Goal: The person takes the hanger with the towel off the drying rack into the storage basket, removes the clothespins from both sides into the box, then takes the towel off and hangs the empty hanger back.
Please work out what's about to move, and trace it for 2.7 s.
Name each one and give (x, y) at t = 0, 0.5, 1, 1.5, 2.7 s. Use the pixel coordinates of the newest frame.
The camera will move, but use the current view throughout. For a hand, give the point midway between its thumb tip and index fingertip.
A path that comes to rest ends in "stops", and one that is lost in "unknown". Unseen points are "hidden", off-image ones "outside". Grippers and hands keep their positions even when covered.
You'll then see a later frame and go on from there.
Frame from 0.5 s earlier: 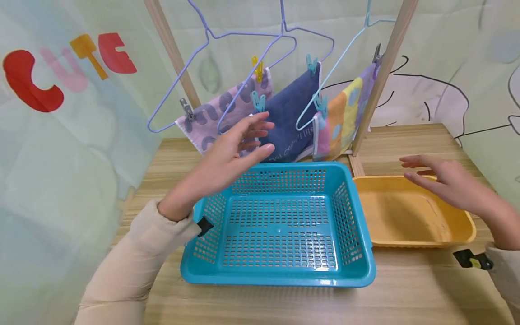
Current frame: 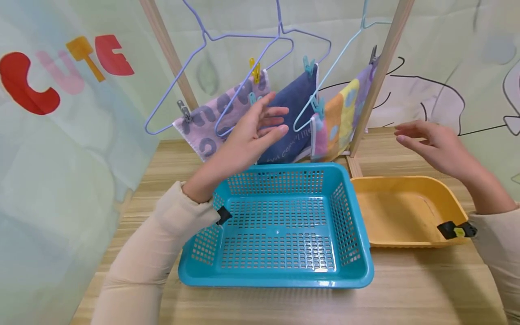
left hand: (272, 110) (289, 109) (296, 109) (304, 105) (298, 96)
right hand: (384, 135) (378, 80) (376, 59) (371, 59) (370, 59)

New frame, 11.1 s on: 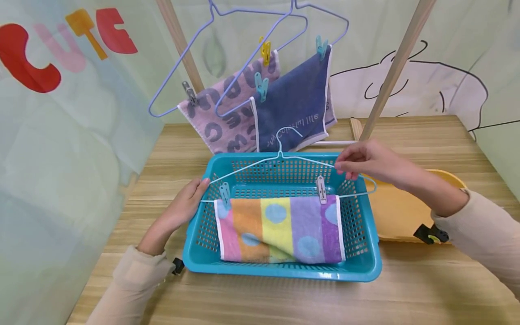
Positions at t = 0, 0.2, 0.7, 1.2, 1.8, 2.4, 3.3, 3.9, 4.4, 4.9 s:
gray clothespin: (321, 190) (321, 190) (322, 190) (321, 190) (323, 190) (325, 182) (376, 161) (389, 175) (373, 199) (373, 199)
right hand: (325, 167) (319, 176) (308, 173) (306, 176) (311, 176) (316, 168) (363, 148) (376, 166) (378, 176) (374, 173)

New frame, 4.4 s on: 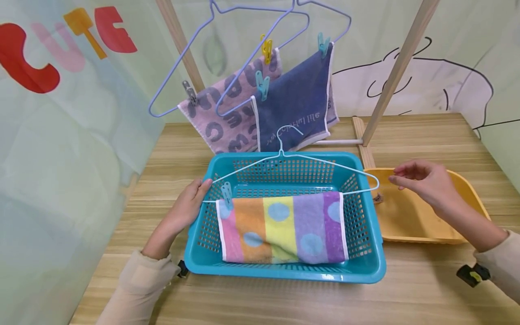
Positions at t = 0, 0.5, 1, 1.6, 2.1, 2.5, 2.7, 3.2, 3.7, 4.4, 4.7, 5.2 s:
right hand: (381, 176) (377, 172) (369, 163) (337, 161) (297, 175) (273, 183) (266, 182) (254, 180) (229, 185) (218, 190) (216, 188) (217, 185)

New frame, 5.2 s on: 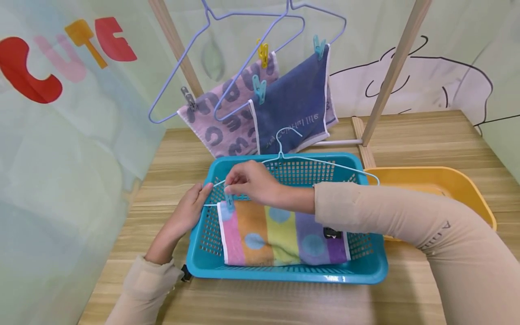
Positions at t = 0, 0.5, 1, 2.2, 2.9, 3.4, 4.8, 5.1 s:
teal clothespin: (229, 199) (231, 190) (251, 185) (341, 155) (391, 161) (392, 176) (378, 189) (378, 189)
right hand: (217, 188) (221, 182) (238, 178) (327, 147) (374, 151) (383, 166) (363, 161) (356, 159)

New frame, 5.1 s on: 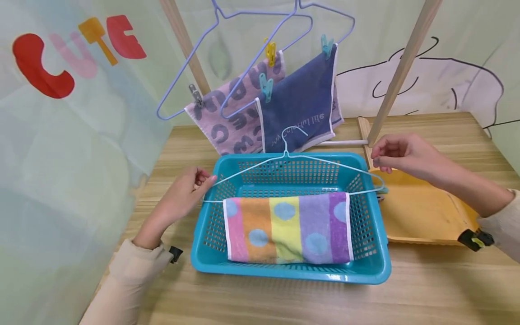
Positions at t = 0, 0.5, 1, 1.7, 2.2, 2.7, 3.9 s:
light blue wire hanger: (286, 156) (286, 156) (286, 155) (285, 153) (284, 150) (284, 148) (281, 128)
rainbow striped towel with dots: (288, 228) (288, 228) (288, 228) (287, 231) (288, 232) (288, 229) (297, 176)
left hand: (205, 177) (228, 165) (234, 168) (234, 173) (231, 174) (228, 171) (226, 158)
right hand: (361, 160) (341, 165) (322, 182) (312, 197) (311, 202) (311, 191) (311, 131)

